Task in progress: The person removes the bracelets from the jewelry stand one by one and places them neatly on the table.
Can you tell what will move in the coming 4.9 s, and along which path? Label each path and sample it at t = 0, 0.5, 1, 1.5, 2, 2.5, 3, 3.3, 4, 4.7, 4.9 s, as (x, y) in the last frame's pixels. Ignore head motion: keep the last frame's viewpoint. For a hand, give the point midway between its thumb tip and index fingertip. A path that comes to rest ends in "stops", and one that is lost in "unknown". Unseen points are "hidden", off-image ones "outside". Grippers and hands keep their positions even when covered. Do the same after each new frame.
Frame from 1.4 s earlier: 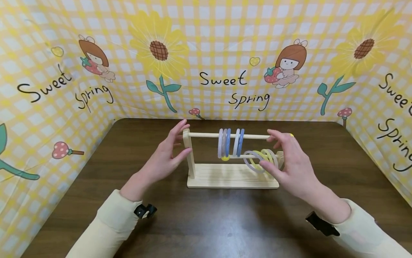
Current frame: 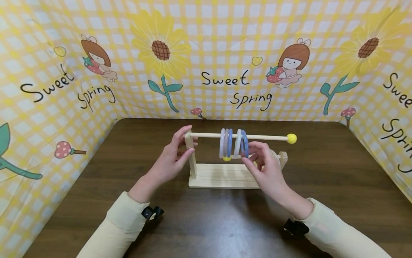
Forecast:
blue bracelet: (245, 143) (254, 144) (264, 145) (274, 145) (281, 143) (290, 141) (302, 136) (308, 134) (305, 135) (297, 144) (296, 146)
right hand: (237, 152) (252, 148) (265, 147) (275, 148) (283, 145) (293, 140) (306, 136) (313, 133) (306, 130) (296, 137) (294, 139)

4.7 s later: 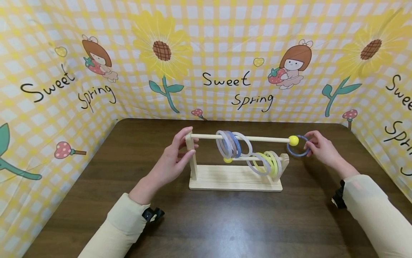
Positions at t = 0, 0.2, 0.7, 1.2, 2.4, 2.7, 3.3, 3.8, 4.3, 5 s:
right hand: (297, 139) (296, 141) (295, 145) (291, 146) (296, 134) (301, 134) (301, 137) (277, 143) (255, 153) (241, 152)

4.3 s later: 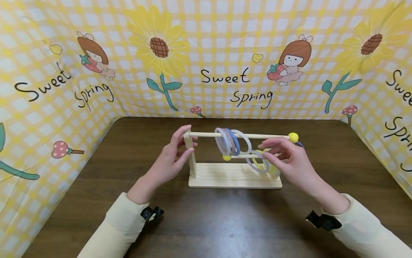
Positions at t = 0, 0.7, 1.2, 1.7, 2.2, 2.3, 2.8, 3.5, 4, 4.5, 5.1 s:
translucent white bracelet: (241, 143) (241, 142) (245, 143) (256, 143) (267, 144) (269, 144) (278, 144) (284, 142) (296, 138) (312, 135) (323, 135)
right hand: (254, 150) (240, 150) (245, 149) (256, 149) (268, 148) (270, 149) (281, 148) (289, 143) (302, 140) (317, 136) (326, 133)

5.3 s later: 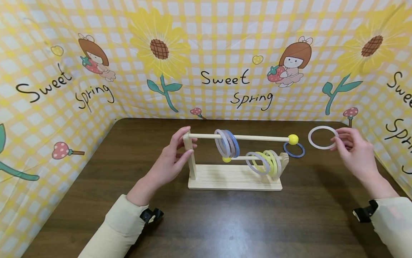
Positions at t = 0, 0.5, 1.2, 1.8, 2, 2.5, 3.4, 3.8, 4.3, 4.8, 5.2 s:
translucent white bracelet: (324, 138) (322, 143) (319, 148) (316, 149) stops
right hand: (326, 135) (323, 138) (318, 144) (314, 146) (313, 146) (311, 146) (313, 132) (311, 133) (276, 149) (242, 159) (233, 155)

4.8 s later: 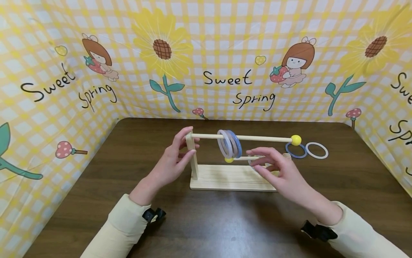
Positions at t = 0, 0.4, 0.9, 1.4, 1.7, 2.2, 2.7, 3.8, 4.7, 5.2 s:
blue bracelet: (235, 144) (235, 144) (237, 145) (246, 146) (251, 146) (264, 146) (275, 146) (285, 147) (302, 140) (322, 136)
right hand: (245, 160) (235, 155) (233, 153) (243, 152) (249, 151) (262, 150) (274, 149) (288, 146) (307, 139) (328, 134)

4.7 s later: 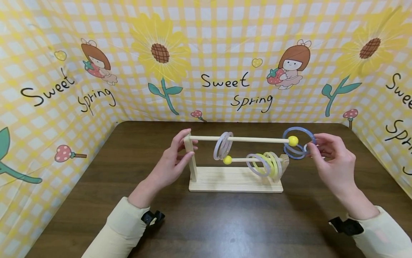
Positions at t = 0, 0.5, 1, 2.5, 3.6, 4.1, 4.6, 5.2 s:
blue bracelet: (299, 141) (319, 137) (337, 136) (343, 150) (336, 151) stops
right hand: (304, 139) (325, 135) (341, 132) (343, 145) (335, 150) (335, 148) (325, 131) (309, 129)

